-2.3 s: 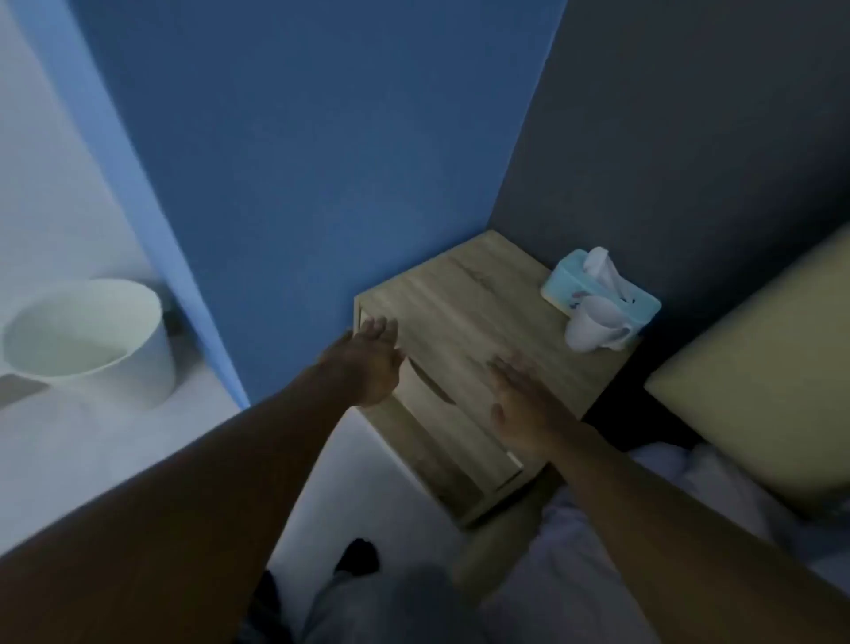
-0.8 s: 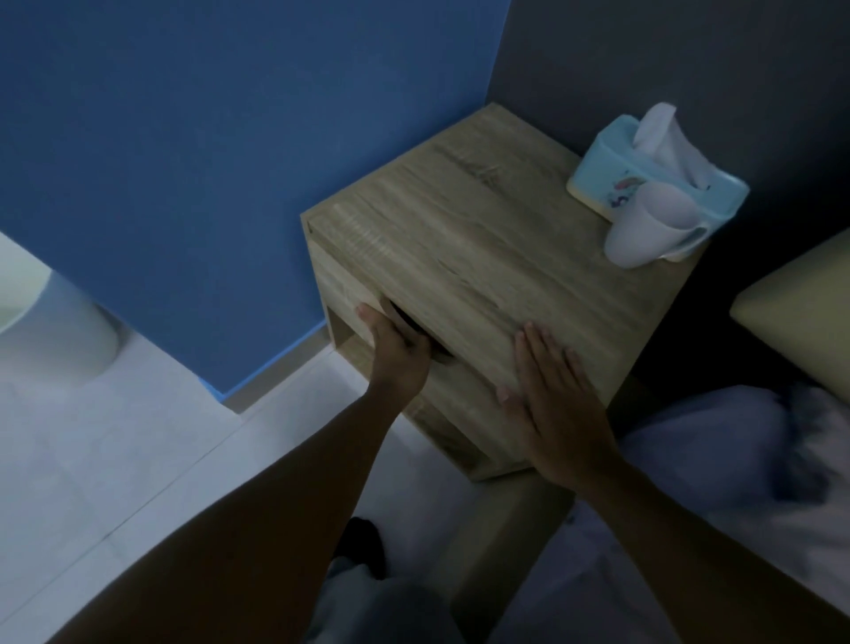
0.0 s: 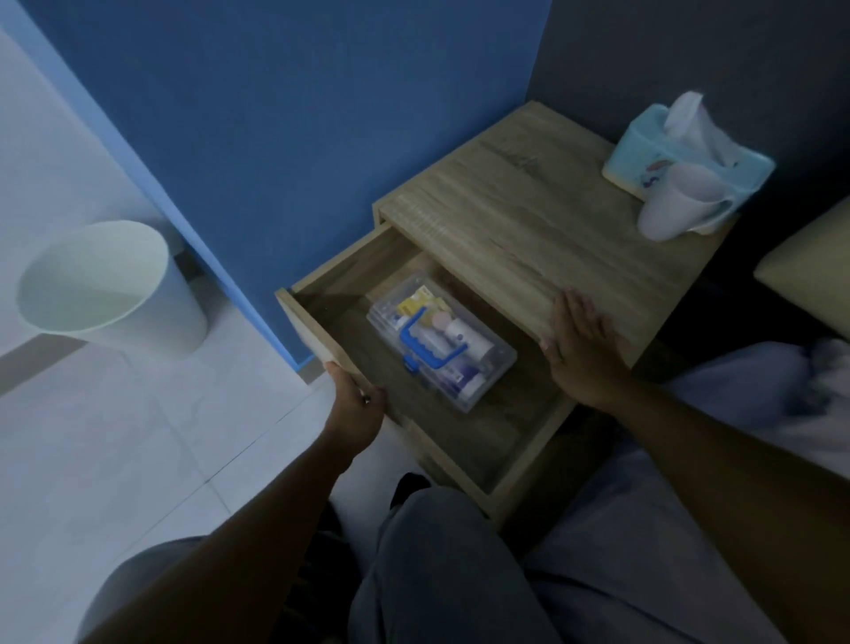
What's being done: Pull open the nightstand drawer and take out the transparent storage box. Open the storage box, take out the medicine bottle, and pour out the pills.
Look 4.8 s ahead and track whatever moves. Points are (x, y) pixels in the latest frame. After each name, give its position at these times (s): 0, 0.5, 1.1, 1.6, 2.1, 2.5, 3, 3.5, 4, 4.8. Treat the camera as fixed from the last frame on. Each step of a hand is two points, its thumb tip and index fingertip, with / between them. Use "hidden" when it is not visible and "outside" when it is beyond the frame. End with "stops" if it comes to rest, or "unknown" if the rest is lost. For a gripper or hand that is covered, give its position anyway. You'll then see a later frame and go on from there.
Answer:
wooden nightstand drawer: (418, 385) (439, 365) stops
clear storage box with blue handle: (441, 343) (445, 343) (426, 318) (467, 183) (476, 182) (473, 181) (471, 179) (481, 174) (477, 185) (475, 175)
small clear pill bottle: hidden hidden hidden hidden hidden hidden hidden (468, 161) (468, 161) (465, 140)
pink bottle cap: (440, 320) (440, 320) (440, 320) (440, 320) (440, 320) (440, 320) (440, 320) (440, 320) (440, 320) (448, 87)
left hand: (388, 382)/(335, 348) (400, 313)/(388, 298) (368, 274)/(351, 276) (407, 136)/(375, 138) (410, 146)/(395, 158) (460, 187)/(452, 209) (435, 240)/(434, 226) (411, 220)/(408, 155) (409, 221)/(409, 160) (409, 220)/(412, 162)
right hand: (544, 340)/(559, 296) (472, 366)/(509, 347) (479, 338)/(495, 312) (531, 183)/(540, 177) (541, 169)/(543, 163) (511, 223)/(540, 148) (512, 237)/(540, 149) (586, 85)/(592, 69) (568, 141)/(596, 106) (458, 139)/(465, 133)

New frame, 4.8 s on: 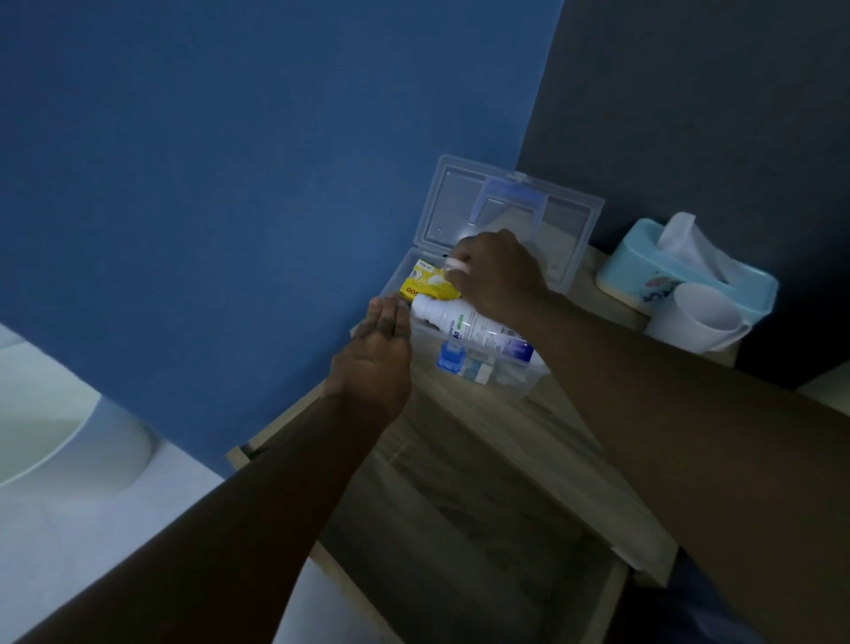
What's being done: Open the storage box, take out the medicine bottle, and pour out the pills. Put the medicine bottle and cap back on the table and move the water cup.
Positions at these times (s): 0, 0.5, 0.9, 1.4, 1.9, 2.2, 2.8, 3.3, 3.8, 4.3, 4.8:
small clear pill bottle: (458, 271) (546, 313) (674, 354) (767, 377) (721, 394) (673, 388) (616, 412) (593, 414) stops
pink bottle cap: (456, 266) (558, 296) (744, 340) outside (797, 385) (837, 294) (684, 445) (652, 450) stops
white mug: (695, 320) (695, 320) (695, 320) (695, 320) (695, 320) (695, 320) (695, 320) (695, 320) (695, 320) (686, 321) (679, 343)
left hand: (396, 359)/(399, 294) (519, 293)/(549, 310) (647, 356)/(652, 333) (728, 359)/(761, 349) (693, 399)/(729, 386) (670, 414)/(659, 350) (638, 425)/(618, 385) (605, 422)/(594, 391) (579, 481)/(555, 417) stops
right hand: (450, 269)/(456, 259) (532, 331)/(532, 268) (690, 361)/(671, 282) (841, 362)/(771, 240) (751, 395)/(703, 328) (811, 298)/(753, 248) (667, 449)/(675, 446) (647, 465)/(659, 421) (713, 447)/(704, 417) (673, 350)/(732, 278) (662, 373)/(693, 295)

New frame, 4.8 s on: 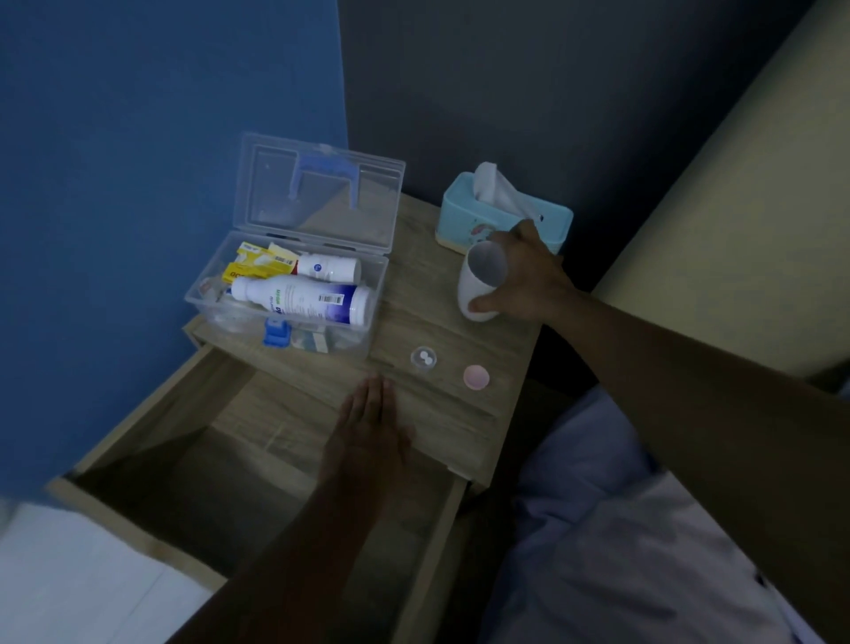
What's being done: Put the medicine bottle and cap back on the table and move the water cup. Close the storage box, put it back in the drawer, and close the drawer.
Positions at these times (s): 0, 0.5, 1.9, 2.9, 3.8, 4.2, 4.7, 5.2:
clear storage box with blue handle: (292, 288) (292, 288) (301, 293) (291, 288) (293, 288) (290, 287) (292, 296) (261, 396)
white mug: (483, 280) (466, 316) (473, 317) stops
left hand: (412, 419)/(389, 372) (414, 424)/(389, 372) (219, 353)/(196, 284) (266, 358)/(256, 278) (268, 330)/(262, 280) (269, 312)/(246, 278) (199, 277)/(205, 284) (147, 359)/(152, 370)
right hand: (470, 309)/(489, 236) (452, 350)/(469, 282) (390, 145)/(383, 186) (332, 315)/(336, 280) (332, 317)/(336, 283) (337, 294)/(336, 283) (343, 286)/(368, 287) (336, 418)/(365, 393)

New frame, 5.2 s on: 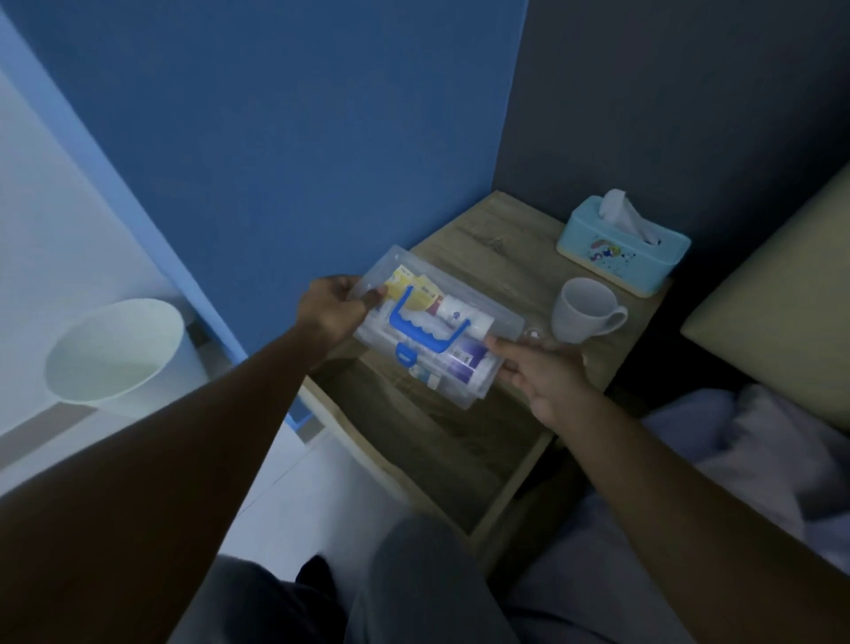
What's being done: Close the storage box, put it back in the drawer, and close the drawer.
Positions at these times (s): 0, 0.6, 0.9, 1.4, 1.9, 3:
wooden nightstand drawer: (418, 432) (418, 432) (418, 432) (418, 432) (412, 425) (441, 381)
clear storage box with blue handle: (432, 325) (423, 409) (425, 406) (423, 402) (418, 404) hidden
left hand: (382, 284)/(376, 293) (387, 376)/(378, 368) (393, 376)/(383, 368) (369, 378)/(373, 369) (368, 441)/(340, 413) (450, 361)/(420, 341)
right hand: (485, 343)/(500, 337) (452, 435)/(463, 430) (454, 430)/(465, 422) (476, 420)/(479, 407) (546, 420)/(543, 388) (541, 406)/(540, 388)

